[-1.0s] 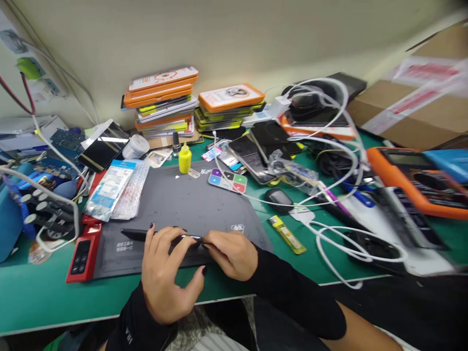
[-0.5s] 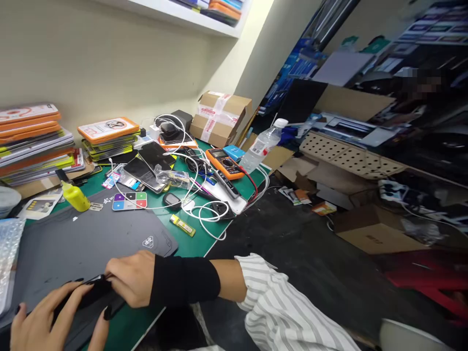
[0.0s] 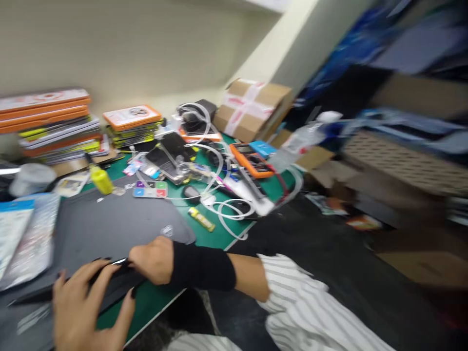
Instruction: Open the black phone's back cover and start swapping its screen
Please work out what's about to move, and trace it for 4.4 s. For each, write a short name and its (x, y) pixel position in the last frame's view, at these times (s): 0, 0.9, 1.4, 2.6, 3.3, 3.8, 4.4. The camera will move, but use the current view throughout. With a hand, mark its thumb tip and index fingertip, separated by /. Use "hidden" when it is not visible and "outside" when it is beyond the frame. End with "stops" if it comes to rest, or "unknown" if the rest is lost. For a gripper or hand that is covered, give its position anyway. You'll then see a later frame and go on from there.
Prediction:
black phone: (69, 285) (85, 289) stops
left hand: (125, 294)/(116, 272) (130, 300)/(122, 277) (131, 301)/(122, 278) (129, 306)/(121, 282) (129, 303)/(122, 279) (131, 306)/(122, 282) (132, 306)/(122, 281)
right hand: (127, 272)/(134, 263) (135, 272)/(144, 271) (137, 273)/(144, 270) (135, 274)/(139, 275) (146, 268)/(140, 273) (143, 272)/(135, 275) (141, 271)/(141, 276)

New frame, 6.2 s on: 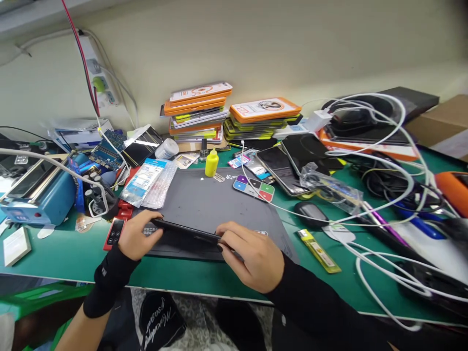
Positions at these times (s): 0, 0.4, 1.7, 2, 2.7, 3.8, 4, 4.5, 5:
black phone: (186, 235) (186, 221) (190, 231) (192, 233) (196, 217) (199, 218) (200, 218) (199, 218) (200, 226)
thin metal pry blade: hidden (218, 232) (218, 227) (218, 227) (234, 227) (232, 231) (230, 227) (222, 221) (215, 224)
left hand: (163, 227)/(161, 218) (181, 214)/(175, 206) (182, 232)/(181, 228) (182, 233)/(184, 230) (192, 185)/(180, 196) (193, 186)/(182, 197) (193, 186)/(182, 197) (194, 186)/(182, 197) (193, 191)/(183, 202)
right hand: (227, 242)/(227, 248) (228, 234)/(226, 238) (225, 225)/(220, 226) (221, 223)/(218, 225) (236, 222)/(243, 234) (234, 225)/(247, 237) (229, 222)/(237, 234) (223, 217)/(232, 229) (209, 220)/(231, 229)

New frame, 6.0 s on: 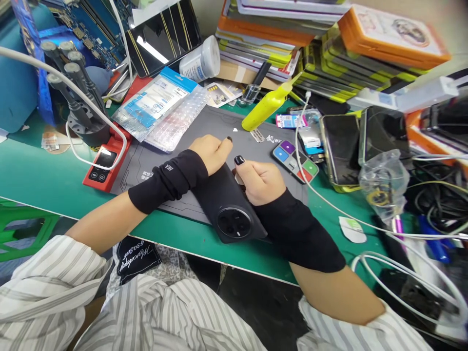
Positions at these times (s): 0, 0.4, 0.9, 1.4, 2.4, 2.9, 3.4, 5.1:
black phone: (224, 198) (226, 201) (226, 203) (225, 202) (223, 200) (218, 191) (213, 185) hidden
thin metal pry blade: (238, 176) (232, 168) (236, 177) (237, 180) (266, 136) (283, 110) hidden hidden
yellow squeeze bottle: (266, 107) (266, 107) (266, 107) (266, 107) (266, 107) (266, 107) (273, 117) hidden
left hand: (231, 138)/(215, 165) (229, 137)/(218, 163) (230, 139)/(219, 163) (227, 139)/(218, 165) (240, 118)/(217, 160) (219, 155)/(208, 151) (201, 145)/(201, 144) unknown
right hand: (235, 161)/(252, 183) (233, 154)/(246, 176) (231, 162)/(251, 182) (233, 165)/(251, 187) (221, 144)/(236, 164) (271, 110)/(282, 119) (262, 126)/(271, 104) unknown

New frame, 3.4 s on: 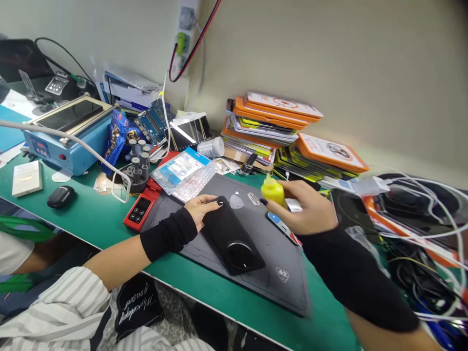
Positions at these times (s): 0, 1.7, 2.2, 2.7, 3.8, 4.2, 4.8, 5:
black phone: (230, 236) hidden (217, 249) hidden (234, 243) (235, 244) (238, 248) (237, 250)
thin metal pry blade: hidden hidden (230, 207) hidden (237, 228) (236, 230) hidden hidden
yellow squeeze bottle: (273, 193) hidden (260, 189) stops

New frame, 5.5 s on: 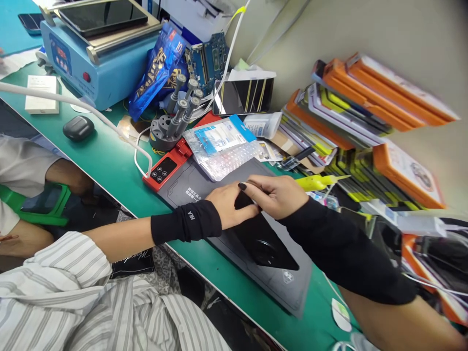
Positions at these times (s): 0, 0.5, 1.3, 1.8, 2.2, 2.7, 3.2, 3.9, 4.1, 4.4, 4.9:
black phone: (262, 234) (271, 197) (311, 218) (317, 227) (318, 225) (320, 226) (317, 228) (319, 227) (324, 227) (327, 229) (327, 222)
thin metal pry blade: hidden (344, 197) (347, 247) (354, 253) (360, 250) hidden hidden (335, 208) (341, 217) (350, 231) (343, 221)
left hand: (262, 208)/(243, 199) (319, 194)/(275, 168) (342, 248)/(311, 192) (351, 252)/(312, 193) (346, 249)/(315, 193) (353, 253)/(314, 192) (338, 249)/(315, 192) (350, 254)/(314, 196) (370, 253)/(311, 202) (384, 252)/(320, 206) (379, 238)/(324, 206)
right hand: (245, 186)/(263, 199) (353, 191)/(330, 204) (367, 241)/(354, 249) (378, 247)/(375, 271) (384, 242)/(393, 277) (377, 226)/(402, 266) (360, 219)/(379, 252) (342, 211)/(372, 242) (339, 210)/(376, 245) (348, 209)/(371, 242) (341, 198)/(370, 234)

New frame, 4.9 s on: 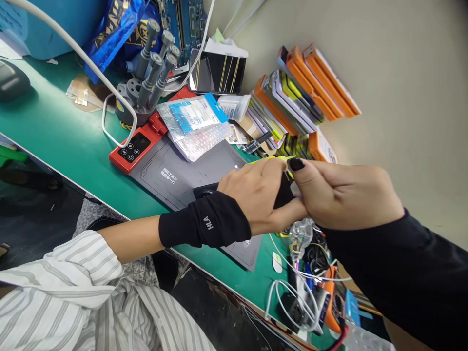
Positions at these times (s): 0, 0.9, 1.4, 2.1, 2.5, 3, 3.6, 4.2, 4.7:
black phone: (282, 192) (272, 197) (267, 192) (267, 191) (259, 183) (251, 181) (242, 171) (234, 161) (229, 156)
thin metal pry blade: (295, 189) (294, 181) (289, 176) (299, 202) hidden hidden hidden hidden hidden
left hand: (319, 200)/(279, 180) (281, 219)/(271, 169) (269, 212)/(256, 174) (268, 209)/(281, 156) (264, 191)/(281, 145) (281, 181)/(279, 138) (278, 153)/(269, 124) (246, 160)/(259, 119) (242, 157)/(245, 117)
right hand: (297, 169)/(312, 198) (296, 160)/(309, 189) (296, 182)/(312, 209) (312, 201)/(285, 208) (281, 191)/(268, 202) (253, 190)/(245, 201) (231, 195)/(225, 208) (226, 194)/(223, 208) (227, 189)/(223, 208)

